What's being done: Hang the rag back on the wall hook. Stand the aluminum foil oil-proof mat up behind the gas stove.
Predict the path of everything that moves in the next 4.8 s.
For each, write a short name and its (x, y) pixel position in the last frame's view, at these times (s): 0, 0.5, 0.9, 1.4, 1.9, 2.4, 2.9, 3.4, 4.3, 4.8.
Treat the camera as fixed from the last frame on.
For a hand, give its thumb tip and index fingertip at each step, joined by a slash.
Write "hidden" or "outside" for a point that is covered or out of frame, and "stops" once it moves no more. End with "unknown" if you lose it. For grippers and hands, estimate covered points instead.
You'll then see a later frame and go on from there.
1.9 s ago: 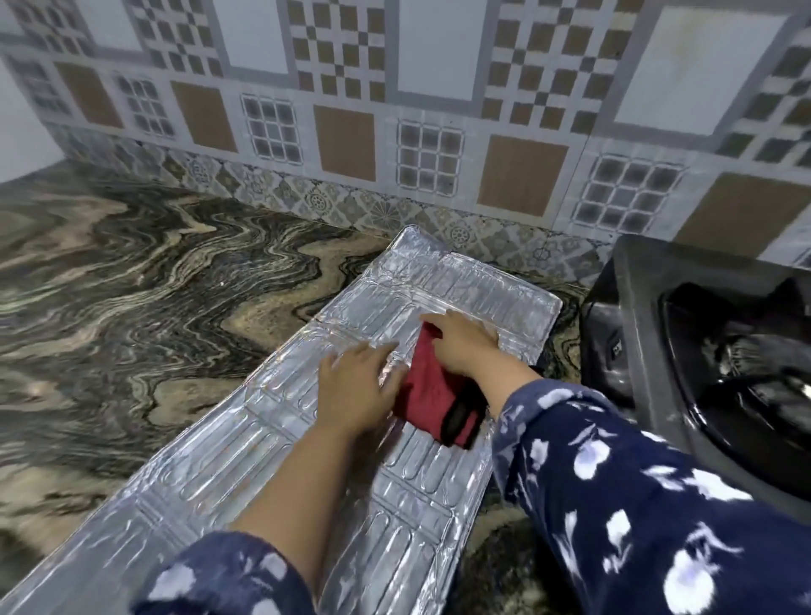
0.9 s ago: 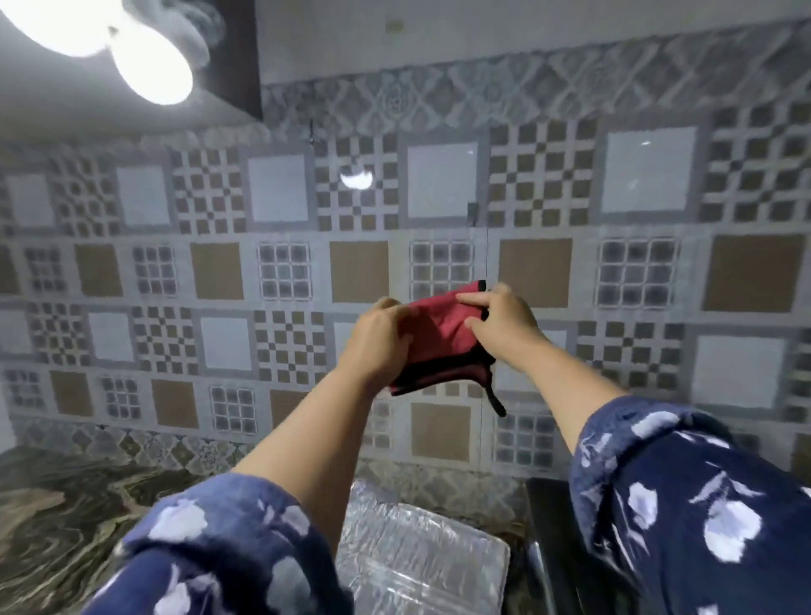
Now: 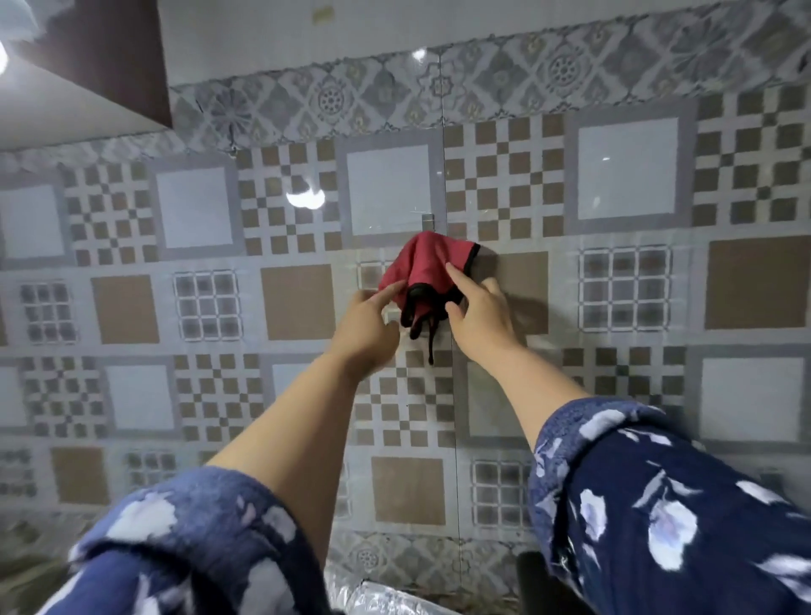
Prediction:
red rag with black trim: (428, 273) (408, 268) stops
aluminum foil oil-proof mat: (387, 602) outside outside outside outside outside outside outside (336, 427) (556, 400)
left hand: (389, 321)/(402, 279) outside outside outside unknown
right hand: (451, 302)/(447, 263) outside outside outside outside outside outside outside (408, 244)/(394, 229) (651, 278)/(634, 261)

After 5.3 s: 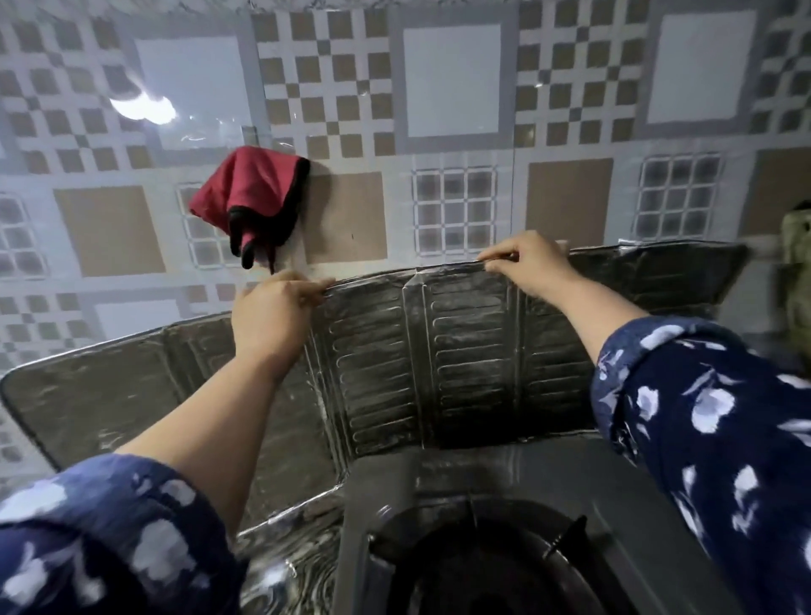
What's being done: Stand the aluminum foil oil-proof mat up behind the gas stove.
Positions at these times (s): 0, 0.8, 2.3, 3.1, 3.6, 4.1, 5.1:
aluminum foil oil-proof mat: (421, 361) (424, 404) (416, 403) (429, 404) (424, 405) (413, 410) (411, 409)
left hand: (311, 294)/(331, 279) (334, 335)/(352, 324) (296, 353)/(305, 338) (325, 363)/(332, 343) (308, 367)/(325, 354) (315, 361)/(317, 349) (315, 381)/(298, 345)
right hand: (484, 257)/(474, 252) (428, 321)/(418, 312) (395, 315)/(387, 315) (402, 325)/(387, 320) (394, 322)/(380, 324) (391, 328)/(377, 321) (377, 333)/(363, 315)

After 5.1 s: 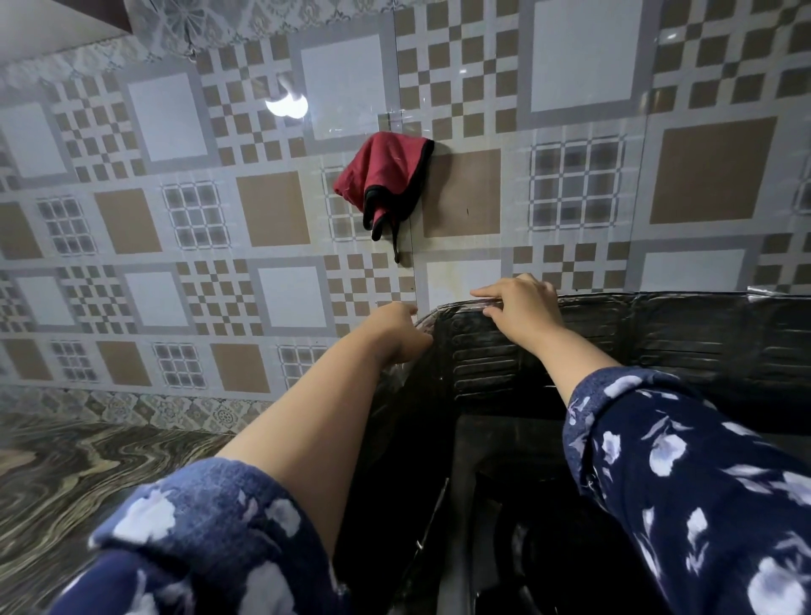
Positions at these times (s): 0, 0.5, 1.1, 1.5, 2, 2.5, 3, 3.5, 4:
left hand: (434, 338)/(417, 307) (439, 335)/(441, 319) (440, 313)/(431, 304) (441, 307)/(434, 303) (421, 332)/(426, 306) (415, 340)/(424, 313) (440, 341)/(434, 320) (429, 340)/(424, 324) (437, 333)/(431, 324)
right hand: (486, 302)/(473, 286) (494, 292)/(469, 293) (492, 311)/(464, 283) (488, 320)/(466, 283) (487, 308)/(455, 282) (493, 302)/(446, 285) (494, 302)/(449, 296) (465, 304)/(457, 295) (456, 304)/(452, 297)

